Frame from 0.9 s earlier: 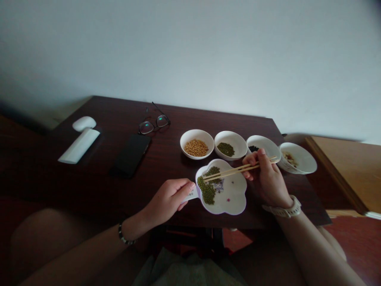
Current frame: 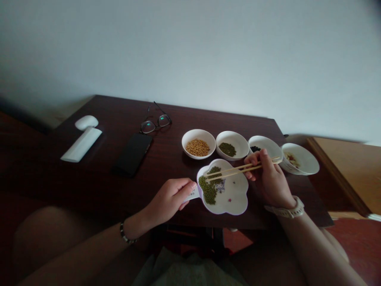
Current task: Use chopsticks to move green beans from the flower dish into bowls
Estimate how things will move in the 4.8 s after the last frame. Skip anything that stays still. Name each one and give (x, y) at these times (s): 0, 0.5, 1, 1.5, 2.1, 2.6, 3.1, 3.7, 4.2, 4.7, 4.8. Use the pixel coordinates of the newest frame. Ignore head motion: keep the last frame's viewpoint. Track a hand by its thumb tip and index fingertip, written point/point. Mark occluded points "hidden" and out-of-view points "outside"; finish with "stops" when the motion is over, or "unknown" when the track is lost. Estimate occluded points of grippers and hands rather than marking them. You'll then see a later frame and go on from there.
pair of wooden chopsticks: (243, 168) (242, 168) (243, 168) (243, 169) (243, 169) (269, 157) (251, 169) (249, 168) (248, 168) (245, 169) (245, 169)
white flower-shaped dish with handle: (223, 187) (222, 187) (222, 187) (222, 187) (222, 187) (213, 189) (219, 186) (222, 188) stops
left hand: (195, 183)/(186, 202) (195, 183)/(185, 202) (194, 183)/(185, 201) (195, 183)/(185, 201) (195, 183)/(185, 202) (188, 184)/(178, 203) (193, 182)/(183, 201) (195, 183)/(185, 202) stops
right hand: (262, 149)/(254, 165) (260, 148)/(254, 165) (261, 147)/(257, 165) (261, 147)/(257, 165) (262, 147)/(258, 165) (297, 142)/(287, 156) (271, 148)/(264, 165) (268, 148)/(261, 165) (265, 148)/(259, 165) (261, 149)/(256, 166) (261, 149)/(256, 166)

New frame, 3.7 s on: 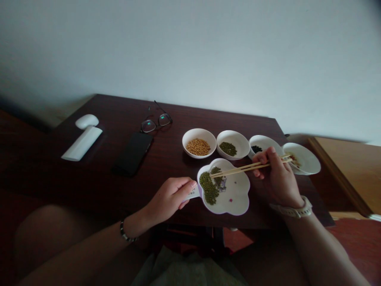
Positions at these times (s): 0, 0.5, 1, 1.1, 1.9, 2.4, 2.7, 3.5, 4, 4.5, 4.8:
right hand: (271, 146)/(264, 164) (269, 146)/(262, 164) (264, 147)/(259, 165) (264, 148)/(259, 165) (264, 147)/(260, 165) (263, 148)/(258, 166) (265, 147)/(262, 165) (266, 148)/(261, 165) (264, 148)/(259, 166) (270, 148)/(264, 164) (265, 148)/(261, 165)

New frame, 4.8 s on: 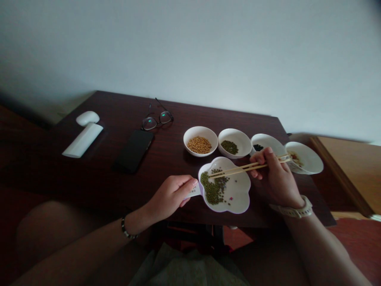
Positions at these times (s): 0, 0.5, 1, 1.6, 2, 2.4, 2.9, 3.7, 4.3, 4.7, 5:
pair of wooden chopsticks: (250, 168) (249, 168) (250, 167) (251, 167) (251, 167) (250, 167) (251, 167) (249, 168) (251, 167) (279, 154) (283, 151)
right hand: (266, 147)/(261, 164) (266, 146)/(262, 164) (266, 147)/(261, 164) (267, 146)/(263, 163) (268, 146)/(261, 164) (265, 147)/(261, 164) (268, 147)/(262, 164) (265, 147)/(259, 164) (266, 146)/(264, 163) (304, 136)/(299, 151) (311, 136)/(299, 150)

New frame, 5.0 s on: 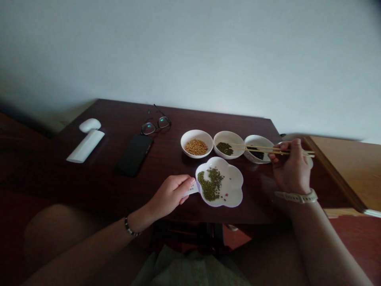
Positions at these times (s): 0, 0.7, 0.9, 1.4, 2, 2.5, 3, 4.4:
pair of wooden chopsticks: (273, 150) (280, 157) (281, 157) (256, 159) (247, 167) (245, 168) (255, 167) (253, 162)
white flower-shaped dish with handle: (220, 182) (224, 189) (224, 190) (220, 186) (219, 184) (219, 184) (219, 182) (216, 180)
left hand: (194, 179)/(186, 196) (202, 186)/(192, 198) (203, 190)/(195, 199) (198, 185)/(192, 197) (197, 184)/(192, 196) (197, 183)/(193, 196) (197, 182)/(192, 194) (194, 179)/(190, 193)
right hand: (296, 136)/(287, 148) (309, 141)/(298, 153) (320, 142)/(298, 154) (289, 127)/(278, 155) (273, 140)/(249, 162) (260, 150)/(245, 166) (275, 147)/(264, 165) (265, 142)/(252, 159)

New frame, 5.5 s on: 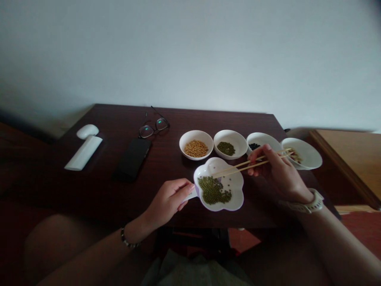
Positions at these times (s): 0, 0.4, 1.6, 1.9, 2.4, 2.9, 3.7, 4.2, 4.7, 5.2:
right hand: (263, 144)/(251, 161) (261, 145)/(251, 162) (260, 145)/(250, 161) (259, 146)/(248, 162) (269, 142)/(259, 157) unknown

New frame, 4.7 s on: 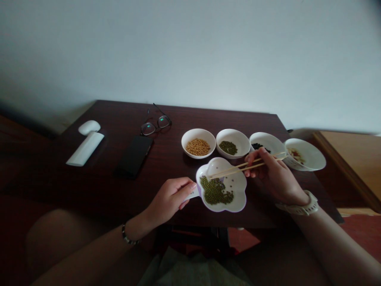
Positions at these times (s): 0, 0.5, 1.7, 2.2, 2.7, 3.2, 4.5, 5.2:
pair of wooden chopsticks: (247, 166) (252, 164) hidden (256, 164) (253, 166) (256, 166) (282, 162) (250, 173)
left hand: (196, 183)/(191, 199) (196, 184)/(190, 200) (193, 184)/(187, 201) (194, 184)/(188, 200) (195, 184)/(188, 201) (196, 184)/(190, 199) (148, 165)/(140, 151) (200, 201)/(188, 207)

